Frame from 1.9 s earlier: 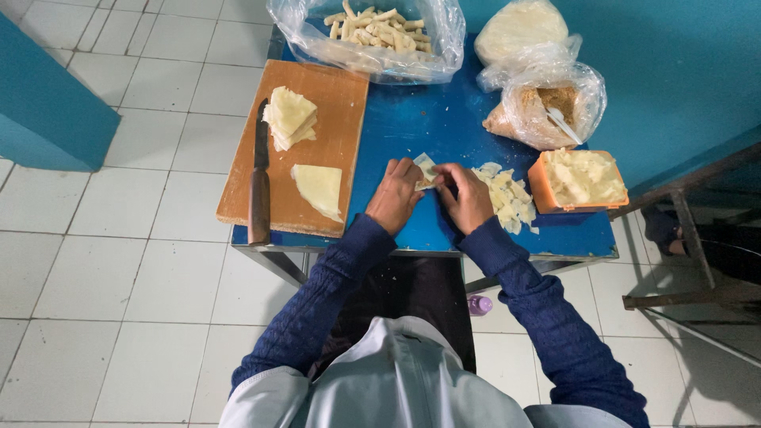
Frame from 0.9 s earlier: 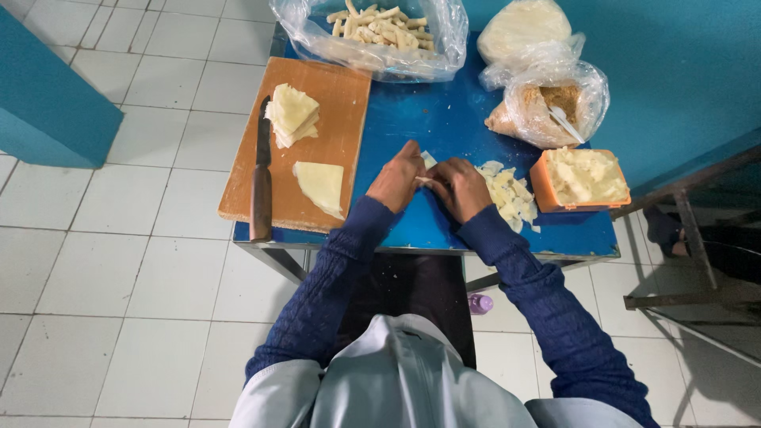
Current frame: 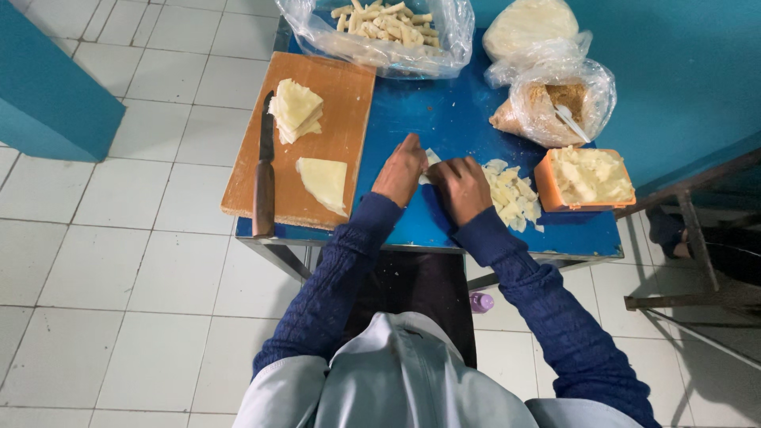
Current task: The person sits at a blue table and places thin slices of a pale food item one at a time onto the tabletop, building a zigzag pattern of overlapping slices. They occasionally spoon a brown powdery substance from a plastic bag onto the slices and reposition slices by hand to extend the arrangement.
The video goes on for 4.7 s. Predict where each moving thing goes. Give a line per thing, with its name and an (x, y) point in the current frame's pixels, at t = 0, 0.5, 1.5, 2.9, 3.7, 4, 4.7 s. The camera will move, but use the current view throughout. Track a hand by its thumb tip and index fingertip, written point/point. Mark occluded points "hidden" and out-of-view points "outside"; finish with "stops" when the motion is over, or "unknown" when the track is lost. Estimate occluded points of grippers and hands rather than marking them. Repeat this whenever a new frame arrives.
white plastic spoon: (568, 120) (568, 120) (568, 120) (568, 120) (568, 121) (560, 117) (568, 101)
thin translucent wrapper: hidden (425, 172) (440, 172) (419, 214) stops
left hand: (420, 163)/(422, 164) (415, 174)/(402, 156) (430, 160)/(427, 150) (410, 221)/(404, 201) (413, 223)/(412, 221) (412, 224)/(409, 215) (409, 223)/(394, 210)
right hand: (438, 177)/(437, 169) (449, 155)/(430, 129) (534, 156)/(525, 144) (437, 217)/(439, 210) (591, 113)/(584, 117) (574, 118)/(581, 120) (568, 96)/(568, 106)

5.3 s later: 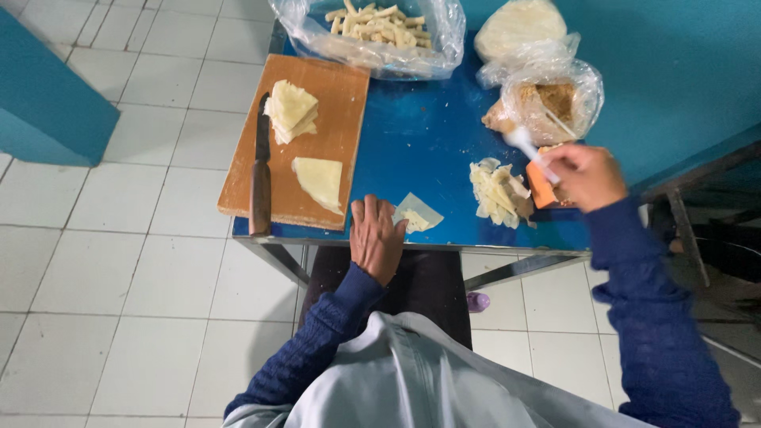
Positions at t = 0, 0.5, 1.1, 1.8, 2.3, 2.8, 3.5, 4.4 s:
white plastic spoon: (530, 151) (437, 221) (566, 124) (557, 114) stops
left hand: (403, 224)/(389, 213) (398, 224)/(385, 216) (398, 221)/(392, 219) (410, 221)/(406, 212) (416, 237)/(409, 211) (417, 239)/(413, 215) (415, 223)/(410, 217) (383, 200)/(388, 188)
right hand: (551, 165)/(544, 160) (459, 226)/(464, 224) (594, 148)/(596, 159) (442, 218)/(446, 217) (438, 222)/(437, 210) (430, 226)/(430, 219) (421, 223)/(422, 214) (429, 219)/(412, 196)

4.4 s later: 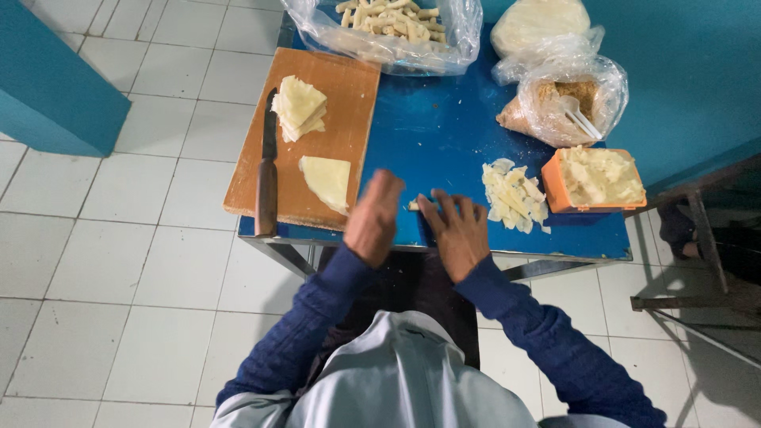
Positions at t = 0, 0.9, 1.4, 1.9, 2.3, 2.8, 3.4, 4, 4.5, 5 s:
stack of pale triangular wrappers: (327, 181) (334, 180) (410, 184) (404, 201) (404, 199) (417, 196) (420, 208) (416, 202) (418, 201) (410, 204)
thin pale wrapper slice: hidden hidden hidden (470, 140) (435, 156) stops
left hand: (392, 200)/(397, 188) (328, 168)/(311, 152) (399, 183)/(398, 178) (394, 199)/(387, 193) (384, 200)/(390, 193) (420, 208)/(415, 201) (413, 203)/(414, 202) (419, 204)/(414, 196) (421, 208)/(418, 198) (404, 205)/(398, 202)
right hand: (438, 220)/(421, 196) (441, 82)/(436, 62) (419, 188)/(424, 182) (478, 135)/(477, 131) (445, 180)/(437, 168) (422, 210)/(431, 212) (442, 203)/(440, 207) (435, 212)/(432, 199) (430, 212)/(431, 202) (461, 184)/(458, 184)

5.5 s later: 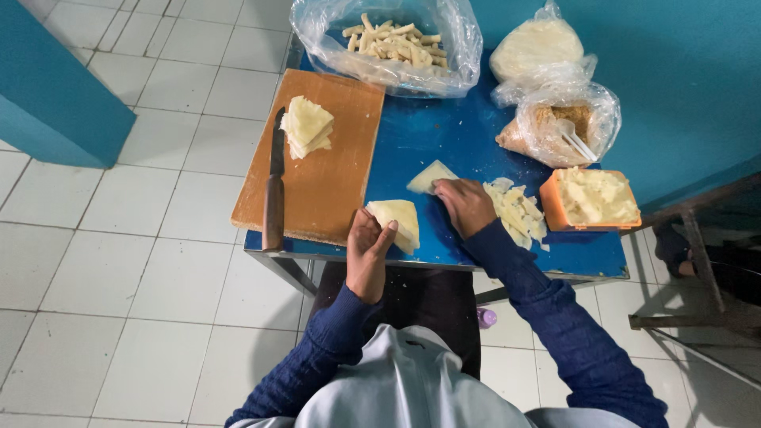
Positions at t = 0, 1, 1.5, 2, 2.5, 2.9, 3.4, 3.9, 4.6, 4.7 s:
stack of pale triangular wrappers: (398, 221) (412, 221) (405, 224) (392, 217) (412, 212) (416, 216) (412, 222) (388, 217) (407, 218) (407, 217)
thin pale wrapper slice: hidden hidden (458, 196) (427, 192) (435, 194) (435, 194) hidden hidden hidden hidden
thin pale wrapper slice: hidden hidden hidden hidden hidden hidden (440, 217) (426, 190) (434, 196) (434, 196)
left hand: (395, 222)/(391, 207) (415, 218)/(407, 220) (394, 215)/(397, 205) (376, 213)/(383, 206) (405, 212)/(410, 219) (420, 221)/(421, 225) (396, 217)/(405, 217) (374, 217)/(378, 212) (406, 225)/(409, 225) (408, 226)/(411, 225)
right hand: (441, 195)/(439, 191) (425, 230)/(429, 224) (474, 185)/(474, 176) (438, 204)/(433, 200) (421, 232)/(427, 218) (429, 224)/(433, 218) (459, 212)/(456, 209) (433, 202)/(433, 199) (416, 234)/(424, 217) (416, 230)/(420, 217)

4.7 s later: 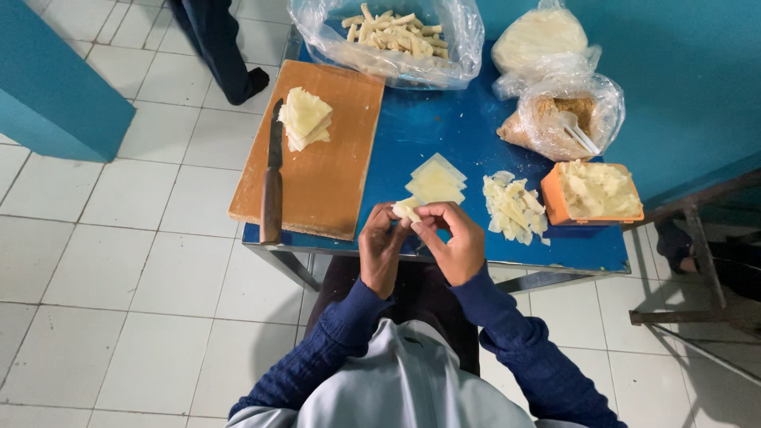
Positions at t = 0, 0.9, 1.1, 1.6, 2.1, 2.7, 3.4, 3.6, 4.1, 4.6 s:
stack of pale triangular wrappers: (407, 210) (412, 223) (413, 223) (385, 218) (384, 217) (386, 219) (394, 217) (403, 215) (412, 226) (383, 215)
thin pale wrapper slice: hidden (434, 215) (436, 215) (431, 196) (432, 204) (436, 196) (429, 203) (437, 195) (437, 195) hidden
thin pale wrapper slice: hidden hidden hidden hidden hidden hidden hidden hidden (439, 222) (428, 210)
left hand: (408, 220)/(411, 219) (410, 217)/(412, 220) (410, 222)/(412, 223) (369, 217)/(373, 214) (369, 220)/(374, 216) (371, 222)/(376, 217) (386, 223)/(389, 220) (404, 224)/(402, 224) (394, 220)/(396, 223) (373, 217)/(369, 222)
right hand: (415, 224)/(420, 211) (447, 213)/(439, 212) (441, 225)/(439, 213) (449, 191)/(448, 187) (436, 220)/(431, 212) (458, 188)/(452, 182) (432, 216)/(428, 205) (412, 231)/(420, 215) (458, 213)/(453, 211) (440, 217)/(438, 213)

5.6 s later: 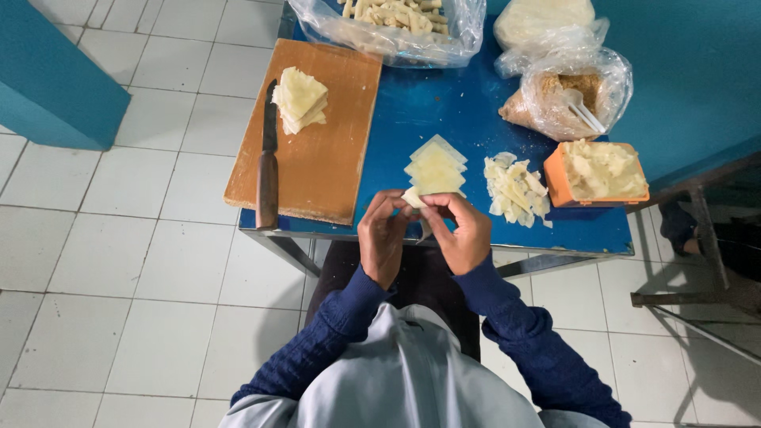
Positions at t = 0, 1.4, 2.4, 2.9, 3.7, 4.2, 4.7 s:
stack of pale triangular wrappers: (414, 199) (390, 201) (412, 206) (422, 219) (420, 208) (423, 222) (424, 215)
left hand: (411, 209)/(412, 207) (360, 200)/(366, 201) (395, 205)/(400, 212) (424, 217)/(415, 211) (418, 215)/(414, 212) stops
right hand: (422, 208)/(426, 198) (478, 186)/(477, 184) (413, 227)/(419, 209) (435, 213)/(426, 214) (427, 215)/(430, 206) (433, 212)/(428, 211) (426, 221)/(430, 213)

